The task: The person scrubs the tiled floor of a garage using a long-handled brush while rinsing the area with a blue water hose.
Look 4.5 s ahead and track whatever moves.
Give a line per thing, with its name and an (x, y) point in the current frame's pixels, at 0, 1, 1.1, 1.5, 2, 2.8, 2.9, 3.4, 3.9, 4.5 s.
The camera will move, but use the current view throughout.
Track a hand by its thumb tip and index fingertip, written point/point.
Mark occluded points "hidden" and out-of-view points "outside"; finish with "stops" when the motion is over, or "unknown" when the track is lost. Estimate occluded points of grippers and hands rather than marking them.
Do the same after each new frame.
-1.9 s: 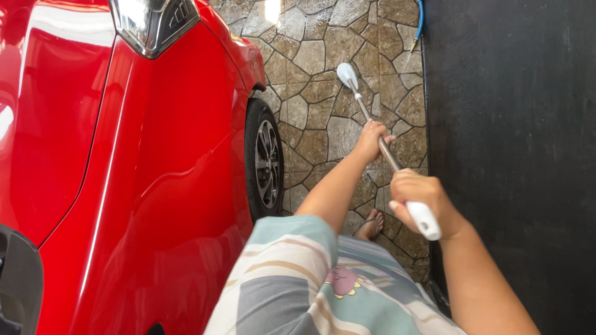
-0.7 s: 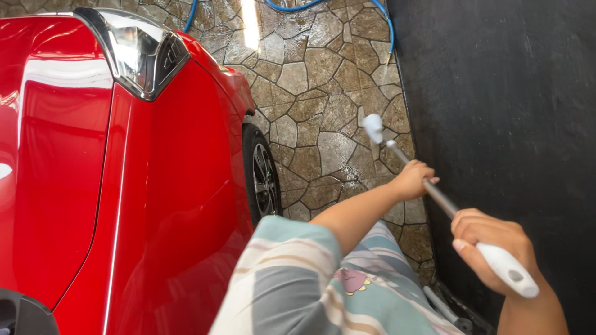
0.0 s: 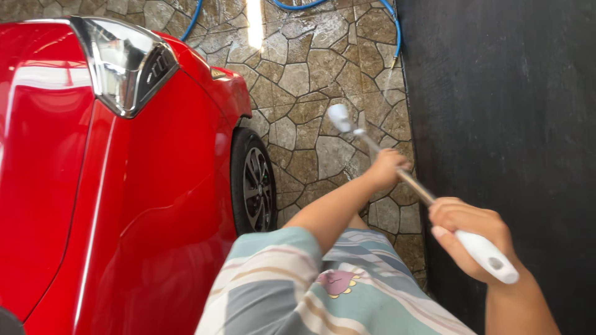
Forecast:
long-handled white scrub brush: (412, 182) (450, 171) (460, 166) (445, 122) (437, 39) (471, 72) (482, 94) (440, 30) (420, 30) (447, 44)
left hand: (408, 168)/(402, 169) (443, 167)/(432, 169) (453, 159)/(442, 162) (442, 139)/(442, 137) (424, 71)/(436, 47) (455, 98)/(460, 94) (474, 114)/(467, 111) (423, 54)/(428, 45) (407, 54)/(412, 43) (436, 67)/(425, 72)
right hand: (438, 230)/(444, 235) (518, 208)/(540, 218) (510, 199)/(523, 211) (474, 147)/(479, 157) (455, 35)/(456, 31) (515, 78)/(516, 74) (543, 98)/(548, 105) (469, 19)/(474, 15) (452, 14)/(453, 18) (531, 4)/(551, 6)

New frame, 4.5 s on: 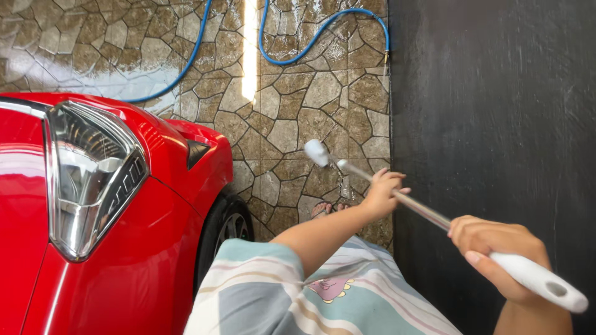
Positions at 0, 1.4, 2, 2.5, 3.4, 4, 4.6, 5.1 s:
long-handled white scrub brush: (410, 203) (301, 134) (327, 108) (380, 93) (414, 32) (389, 6) outside (372, 24)
left hand: (408, 191)/(397, 193) (312, 144)/(307, 141) (337, 115)/(335, 112) (391, 108)/(391, 103) (411, 57)/(412, 47) (384, 39)/(392, 22) (375, 28)/(382, 9) (371, 56)/(375, 48)
right hand: (471, 256)/(488, 268) (320, 141)/(331, 143) (324, 117)/(335, 118) (375, 100)/(381, 101) (423, 24)/(425, 20) outside outside outside/(387, 6)

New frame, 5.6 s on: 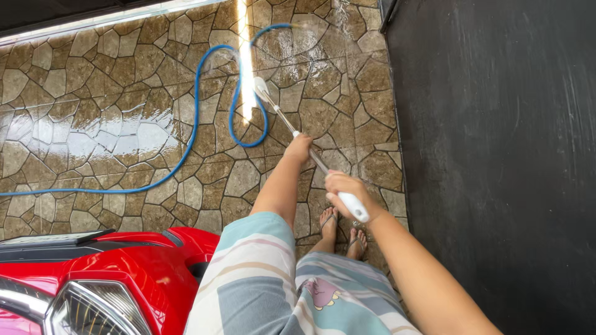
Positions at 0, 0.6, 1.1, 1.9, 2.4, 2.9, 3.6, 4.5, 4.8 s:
long-handled white scrub brush: (314, 156) (360, 190) (377, 226) (349, 122) (345, 86) (341, 88) (354, 86) (266, 92) (291, 87)
blue water hose: (196, 126) (168, 138) stops
left hand: (315, 149)/(311, 145) (359, 179)/(362, 177) (376, 213)/(377, 210) (354, 129)/(349, 126) (351, 102)/(351, 97) (337, 105)/(336, 102) (371, 92)/(361, 99) (286, 103)/(283, 98) (309, 107)/(310, 102)
right hand: (330, 194)/(334, 194) (384, 240)/(381, 234) (411, 293)/(428, 297) (353, 145)/(365, 147) (352, 85)/(363, 85) (362, 74)/(364, 80) (390, 82)/(401, 87) (238, 85)/(250, 94) (272, 78)/(277, 85)

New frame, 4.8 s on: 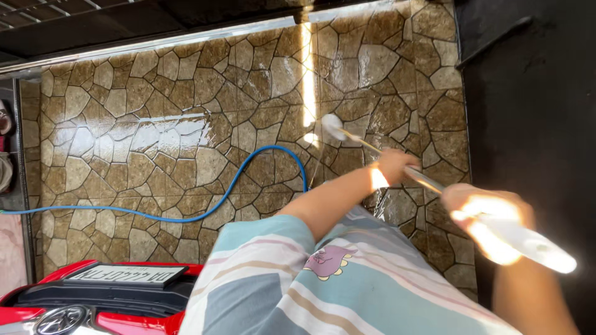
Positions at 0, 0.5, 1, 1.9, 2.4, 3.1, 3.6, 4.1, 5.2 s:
long-handled white scrub brush: (419, 177) (368, 161) (468, 165) (456, 112) (456, 91) (421, 48) (496, 1) outside (322, 71)
blue water hose: (233, 183) (233, 183) (233, 183) (233, 183) (233, 183) (233, 183) (233, 183) (233, 183) (220, 162)
left hand: (412, 176)/(413, 170) (359, 158)/(357, 158) (463, 165)/(467, 159) (437, 123)/(442, 119) (447, 107)/(459, 101) (403, 76)/(407, 70) (455, 37)/(458, 35) (499, 14)/(507, 10) (328, 89)/(316, 74)
right hand: (452, 212)/(460, 221) (408, 184)/(407, 182) (497, 204)/(510, 214) (503, 114)/(513, 124) (483, 83)/(487, 86) (487, 10)/(487, 14) outside outside (358, 15)/(372, 14)

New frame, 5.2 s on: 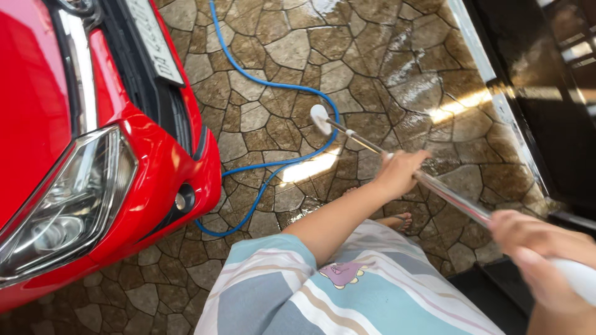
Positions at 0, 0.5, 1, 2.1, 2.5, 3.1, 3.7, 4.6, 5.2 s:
long-handled white scrub brush: (431, 182) (345, 110) (375, 159) (375, 178) (359, 191) (370, 141) (456, 177) (330, 43) (249, 31)
blue water hose: (293, 87) (273, 34) (300, 72) (226, 185) (233, 167) (258, 52) (290, 27) stops
left hand: (413, 177)/(426, 160) (360, 121)/(355, 98) (377, 141)/(379, 129) (368, 162)/(360, 162) (351, 173)/(358, 160) (360, 136)/(360, 126) (440, 160)/(433, 160) (315, 50)/(314, 50) (261, 41)/(252, 41)
right hand: (509, 250)/(514, 262) (347, 142)/(346, 140) (409, 202)/(419, 209) (468, 191)/(476, 204) (381, 234)/(398, 239) (402, 181)/(414, 184) (508, 216)/(522, 233) (369, 31)/(384, 30) (256, 16)/(250, 8)

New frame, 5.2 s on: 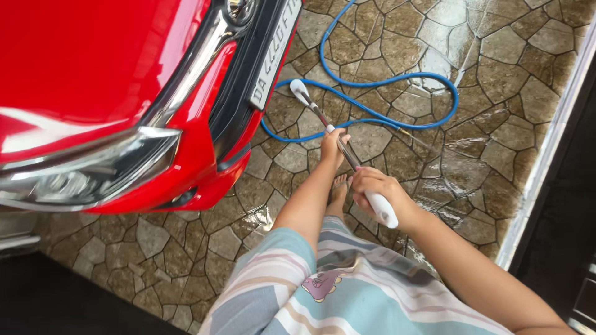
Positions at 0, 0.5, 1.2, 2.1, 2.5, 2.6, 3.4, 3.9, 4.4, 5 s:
long-handled white scrub brush: (346, 151) (375, 60) (396, 92) (378, 331) outside outside outside outside (278, 333) (256, 267)
blue water hose: (377, 115) (413, 54) (421, 47) (399, 144) stops
left hand: (349, 137)/(343, 131) (380, 64)/(378, 56) (403, 93)/(385, 93) (390, 291)/(375, 287) (336, 308)/(324, 303) (355, 318)/(344, 311) (339, 287)/(328, 286) (307, 323)/(303, 323) (299, 284)/(296, 283) (287, 231)/(287, 230)
right hand: (356, 200)/(358, 196) (378, 85)/(382, 78) (416, 122)/(428, 131) outside outside outside outside outside outside outside

